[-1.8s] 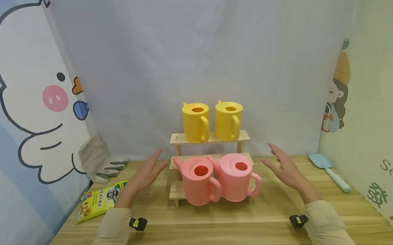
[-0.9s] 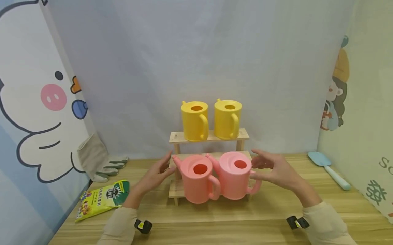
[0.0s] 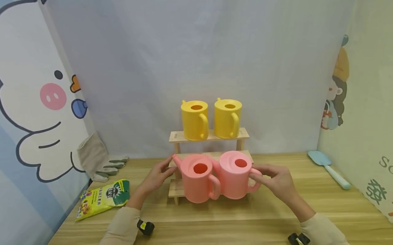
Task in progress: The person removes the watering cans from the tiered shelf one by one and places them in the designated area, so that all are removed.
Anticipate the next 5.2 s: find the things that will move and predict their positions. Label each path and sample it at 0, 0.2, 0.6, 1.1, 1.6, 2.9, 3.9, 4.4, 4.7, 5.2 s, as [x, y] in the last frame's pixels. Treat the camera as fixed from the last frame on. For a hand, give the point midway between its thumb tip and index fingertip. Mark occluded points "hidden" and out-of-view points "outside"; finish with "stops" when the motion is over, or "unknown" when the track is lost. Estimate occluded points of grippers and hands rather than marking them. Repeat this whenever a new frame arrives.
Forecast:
light pink watering can: [235, 176] [235, 176] [242, 173] [278, 146] [277, 147] [261, 154] stops
right hand: [246, 169] [247, 170] [255, 167] [294, 146] [283, 147] [263, 152] [226, 154] [208, 167] [206, 169] [206, 172]

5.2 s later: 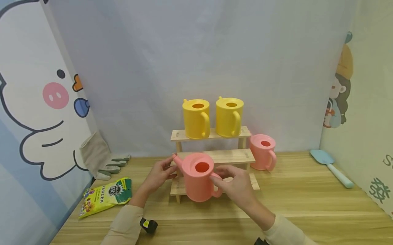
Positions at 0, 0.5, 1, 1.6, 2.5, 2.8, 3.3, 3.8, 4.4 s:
coral pink watering can: [199, 177] [199, 178] [206, 171] [258, 135] [298, 132] [294, 141] [289, 150] stops
right hand: [208, 171] [208, 171] [219, 163] [274, 134] [302, 132] [298, 140] [291, 149] [286, 151] [293, 144]

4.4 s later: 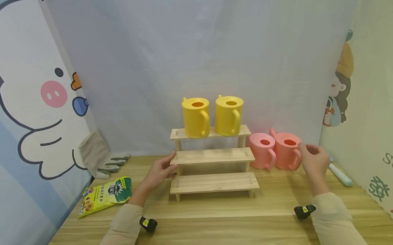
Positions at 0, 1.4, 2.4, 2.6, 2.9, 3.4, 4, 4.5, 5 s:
yellow watering can: [228, 116] [228, 116] [228, 116] [229, 116] [229, 116] [233, 118] [263, 113] [281, 132] [284, 150]
right hand: [293, 143] [236, 121] [229, 114] [230, 112] [232, 111] [236, 112] [268, 113] [287, 135] [291, 157]

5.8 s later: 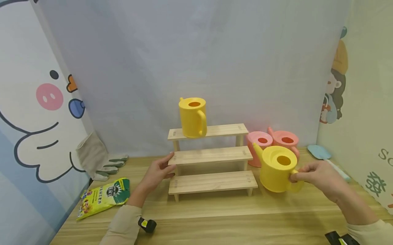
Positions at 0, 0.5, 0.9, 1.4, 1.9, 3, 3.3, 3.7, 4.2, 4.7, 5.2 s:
yellow watering can: [277, 169] [272, 172] [269, 172] [266, 170] [265, 165] stops
yellow watering can: [193, 118] [193, 118] [193, 118] [193, 118] [193, 118] [193, 118] [193, 118] [193, 117] [194, 118] [195, 119] [211, 115]
right hand: [285, 175] [280, 179] [276, 176] [272, 173] [273, 161] [212, 130] [205, 123] [197, 115] [198, 114] [200, 116] [218, 112]

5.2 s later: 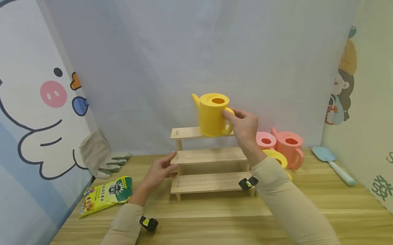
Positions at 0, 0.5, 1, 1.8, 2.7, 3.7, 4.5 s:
yellow watering can: [214, 115] [240, 120] [275, 124] [313, 147] [308, 166] [303, 175] [302, 174]
right hand: [221, 112] [249, 117] [282, 125] [323, 151] [315, 169] [309, 178] [308, 179]

